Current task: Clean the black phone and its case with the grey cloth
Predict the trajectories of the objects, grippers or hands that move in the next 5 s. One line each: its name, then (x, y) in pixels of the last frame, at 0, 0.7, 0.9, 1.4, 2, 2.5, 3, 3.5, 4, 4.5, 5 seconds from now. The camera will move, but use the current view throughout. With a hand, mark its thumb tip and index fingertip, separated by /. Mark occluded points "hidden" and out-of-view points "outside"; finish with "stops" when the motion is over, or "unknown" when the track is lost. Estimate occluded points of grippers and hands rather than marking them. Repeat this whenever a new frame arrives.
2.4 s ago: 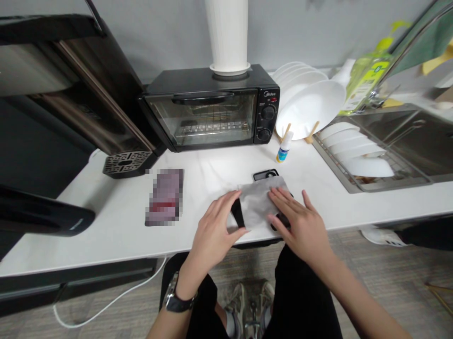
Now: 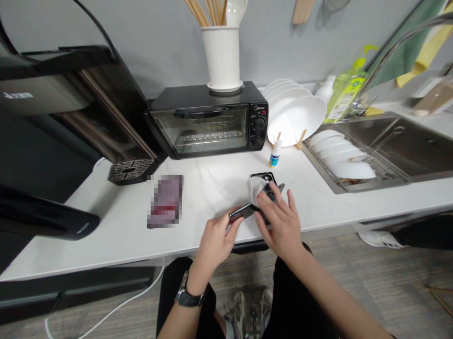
grey cloth: (258, 187) (258, 187) (232, 207) (266, 184) (273, 182) (250, 194) (239, 200) (272, 181) (239, 203) (255, 187) (268, 183)
left hand: (239, 219)/(242, 212) (238, 219)/(241, 214) (233, 223)/(239, 223) (239, 217)/(240, 214) (240, 217)/(240, 213) (239, 218)/(241, 212) (236, 219)/(238, 218) (239, 217)/(240, 214) (235, 219)/(238, 217) (237, 217)/(238, 214) (238, 216)/(238, 212)
right hand: (258, 214)/(253, 200) (253, 219)/(252, 197) (237, 235)/(231, 214) (260, 210)/(260, 190) (273, 201)/(274, 180) (254, 219)/(251, 197) (236, 227)/(235, 203) (271, 197)/(273, 179) (243, 221)/(239, 199) (250, 212)/(250, 189) (268, 197)/(269, 178)

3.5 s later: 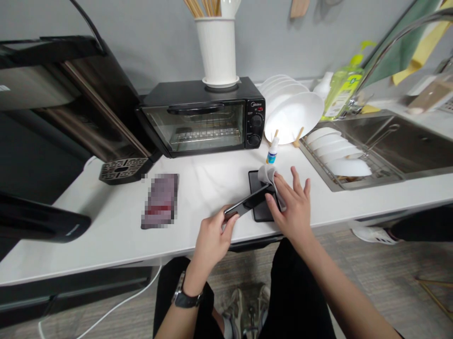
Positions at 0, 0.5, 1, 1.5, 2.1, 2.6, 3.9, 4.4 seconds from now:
grey cloth: (270, 179) (236, 202) (253, 185) (267, 181) (233, 206) (241, 198) (265, 185) (225, 210)
left hand: (236, 215)/(237, 213) (233, 218)/(236, 216) (234, 216)/(236, 213) (235, 215)/(236, 211) (231, 220)/(234, 217) (232, 217)/(233, 217) (235, 214)/(235, 210) (229, 219)/(229, 224)
right hand: (269, 196)/(271, 177) (240, 220)/(237, 198) (248, 211)/(248, 188) (266, 195)/(267, 177) (238, 223)/(233, 200) (238, 218)/(236, 194) (265, 196)/(262, 179) (235, 223)/(224, 203)

